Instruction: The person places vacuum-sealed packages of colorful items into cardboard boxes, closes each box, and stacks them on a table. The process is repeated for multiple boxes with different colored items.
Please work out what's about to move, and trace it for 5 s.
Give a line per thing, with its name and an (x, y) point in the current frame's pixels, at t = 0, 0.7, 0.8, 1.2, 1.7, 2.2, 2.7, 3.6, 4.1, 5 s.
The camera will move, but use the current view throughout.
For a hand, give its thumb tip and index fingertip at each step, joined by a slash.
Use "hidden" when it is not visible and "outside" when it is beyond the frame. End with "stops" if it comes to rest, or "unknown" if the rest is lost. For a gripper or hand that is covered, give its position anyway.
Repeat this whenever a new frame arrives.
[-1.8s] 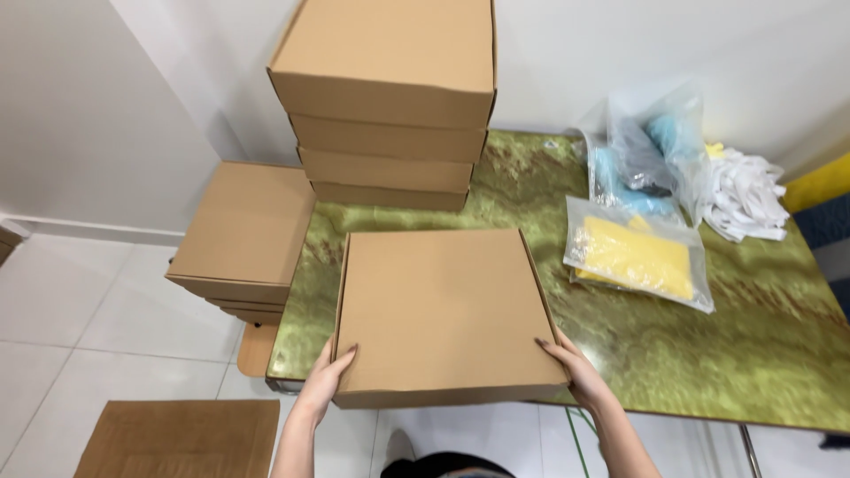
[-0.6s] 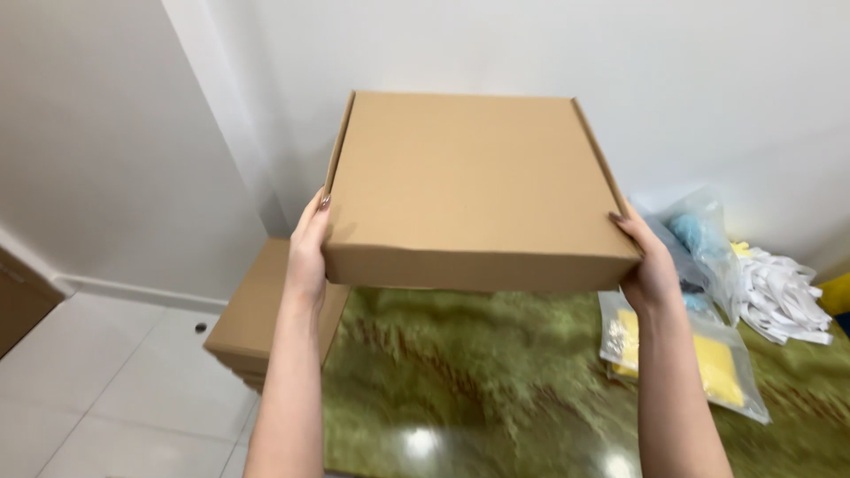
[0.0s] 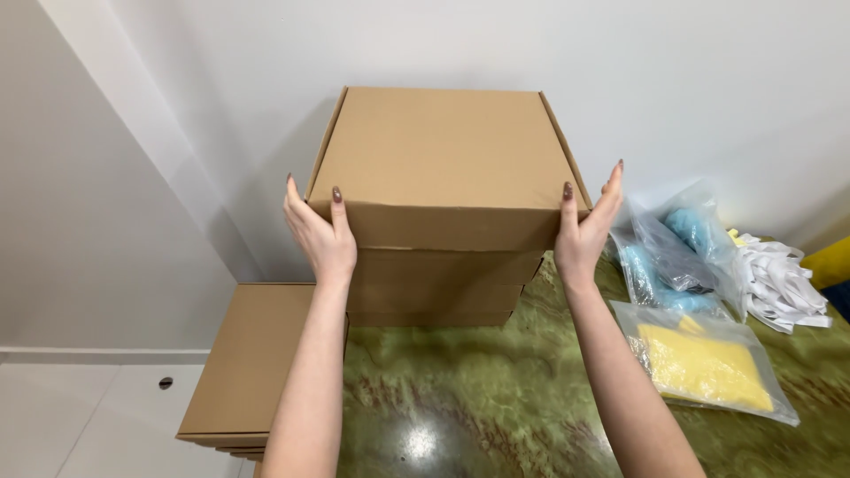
brown cardboard box: (445, 166) (478, 193) stops
brown cardboard box: (252, 361) (252, 361) (252, 361) (252, 361) (252, 361) (252, 361) (257, 357) (241, 352) (202, 357) outside
left hand: (333, 191)/(287, 177) (344, 233)/(295, 223) (345, 266)/(303, 257) (392, 432)/(366, 422) outside outside (160, 412)/(153, 423) (157, 381)/(161, 401) (112, 402)/(122, 414) outside
right hand: (572, 184)/(623, 162) (551, 242)/(589, 218) (544, 274)/(573, 249) (483, 455)/(487, 418) outside outside/(265, 453) (264, 405)/(313, 383) (261, 370)/(292, 379) (207, 367)/(256, 361) outside

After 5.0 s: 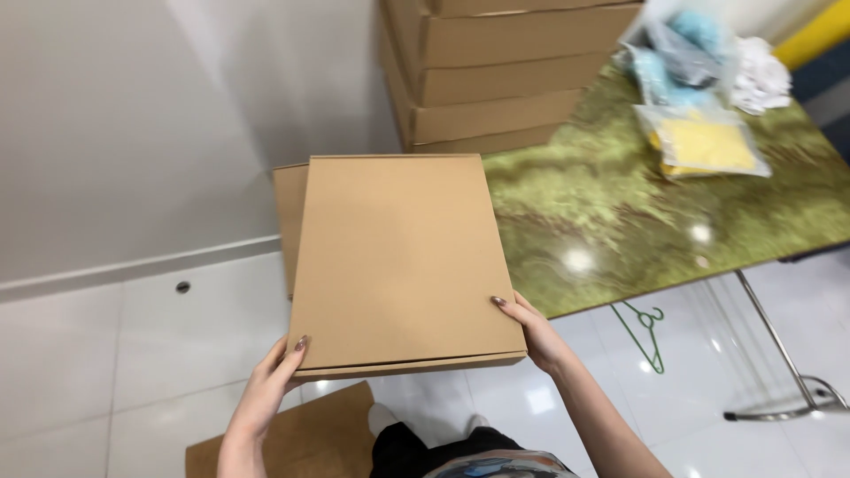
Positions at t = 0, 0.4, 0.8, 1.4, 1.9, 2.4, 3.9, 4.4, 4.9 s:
brown cardboard box: (401, 263) (549, 267) (587, 226) (548, 211) (549, 213) (563, 212) (597, 193) (623, 178) (584, 159)
left hand: (304, 342)/(314, 329) (483, 298)/(445, 286) (577, 278)/(528, 280) (542, 249)/(511, 252) (552, 247)/(512, 261) (588, 250)/(542, 267) (616, 180)/(602, 195) (612, 95)/(619, 134) (608, 92)/(562, 76)
right hand: (499, 301)/(486, 288) (654, 333)/(643, 326) (649, 296)/(637, 299) (685, 220)/(689, 230) (689, 215)/(674, 220) (712, 210)/(699, 215) (771, 127)/(780, 137) outside/(848, 65) (774, 42)/(785, 8)

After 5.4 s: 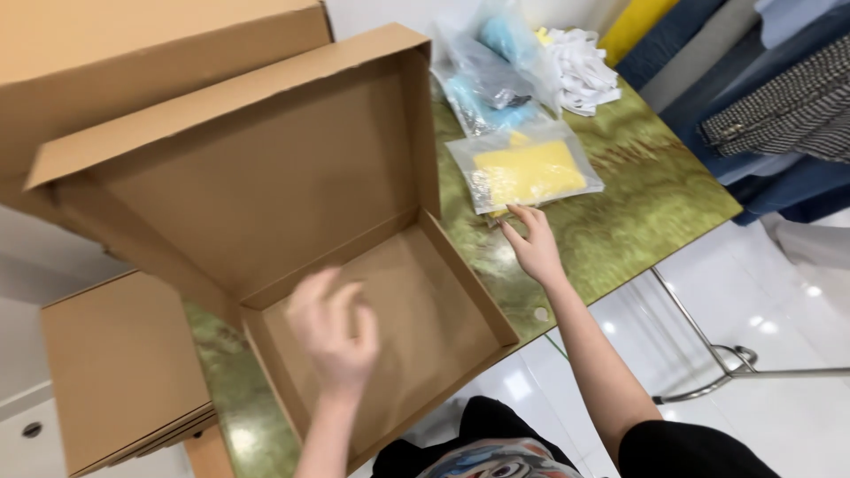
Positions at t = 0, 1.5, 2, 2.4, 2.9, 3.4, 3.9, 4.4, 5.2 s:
brown cardboard box: (325, 266) (325, 266) (325, 266) (325, 266) (325, 266) (340, 270) (365, 248) (415, 276) (396, 321)
yellow item in clear plastic bag: (527, 170) (558, 210) (516, 271) (361, 329) (351, 342) (351, 342) (351, 342) hidden hidden
left hand: (358, 307)/(359, 291) (525, 236)/(513, 240) (456, 329)/(450, 347) (328, 371)/(319, 367) (255, 344)/(204, 343) (173, 261)/(170, 280) (235, 303)/(252, 316) (306, 407)/(227, 402) outside/(321, 461)
right hand: (502, 224)/(510, 207) (592, 201)/(594, 204) (577, 248)/(570, 241) (429, 293)/(432, 284) (439, 233)/(452, 195) (422, 152)/(432, 161) (448, 164)/(449, 167) (448, 241)/(446, 241) (553, 309)/(552, 291)

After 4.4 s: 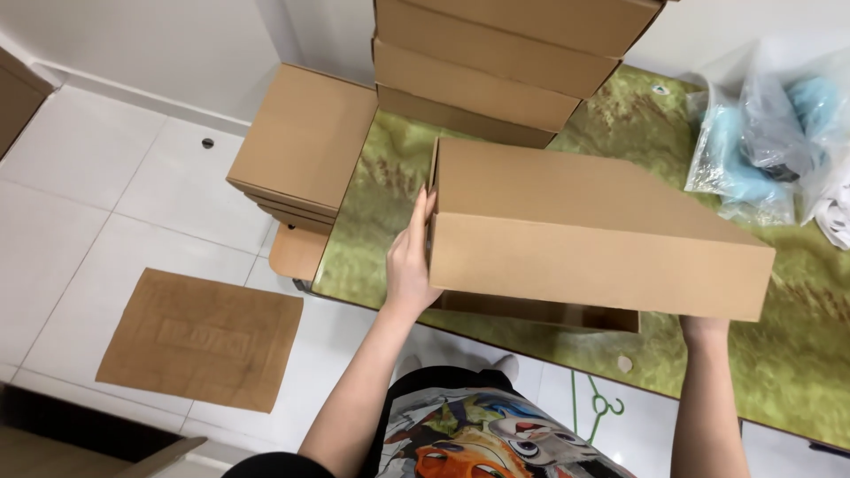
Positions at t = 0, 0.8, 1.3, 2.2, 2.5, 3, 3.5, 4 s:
brown cardboard box: (578, 236) (527, 258) (527, 269) (655, 310) (651, 257) (628, 219) (646, 224) (639, 201)
left hand: (450, 245)/(422, 189) (396, 355)/(393, 303) (450, 284)/(414, 260) (489, 255)/(484, 222) (509, 230)/(485, 223) (492, 171)/(462, 189) (528, 175)/(520, 107) (530, 158)/(534, 136)
right hand: (613, 239)/(609, 238) (645, 375)/(656, 362) (611, 319)/(639, 303) outside/(836, 289) outside/(818, 267) outside/(817, 257) (841, 229)/(828, 227) (836, 201)/(821, 174)

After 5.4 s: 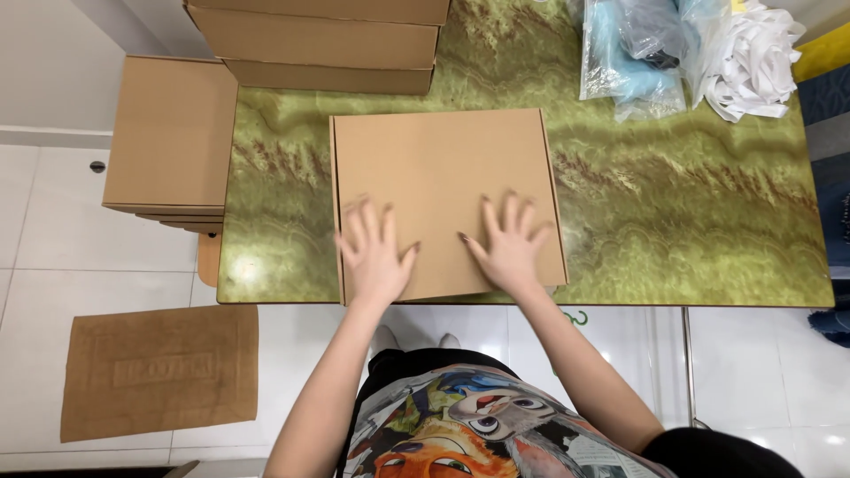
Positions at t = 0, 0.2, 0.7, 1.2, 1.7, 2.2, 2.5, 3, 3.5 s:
brown cardboard box: (446, 206) (447, 205) (447, 209) (464, 252) (615, 217) outside outside outside outside
left hand: (416, 246)/(386, 207) (411, 216)/(386, 180) (360, 252)/(340, 238) (352, 287)/(345, 256) (431, 309)/(386, 215) outside outside outside outside
right hand: (467, 238)/(488, 200) (457, 198)/(480, 161) (526, 234)/(536, 226) (580, 273)/(570, 250) (758, 302)/(773, 244) outside outside outside outside

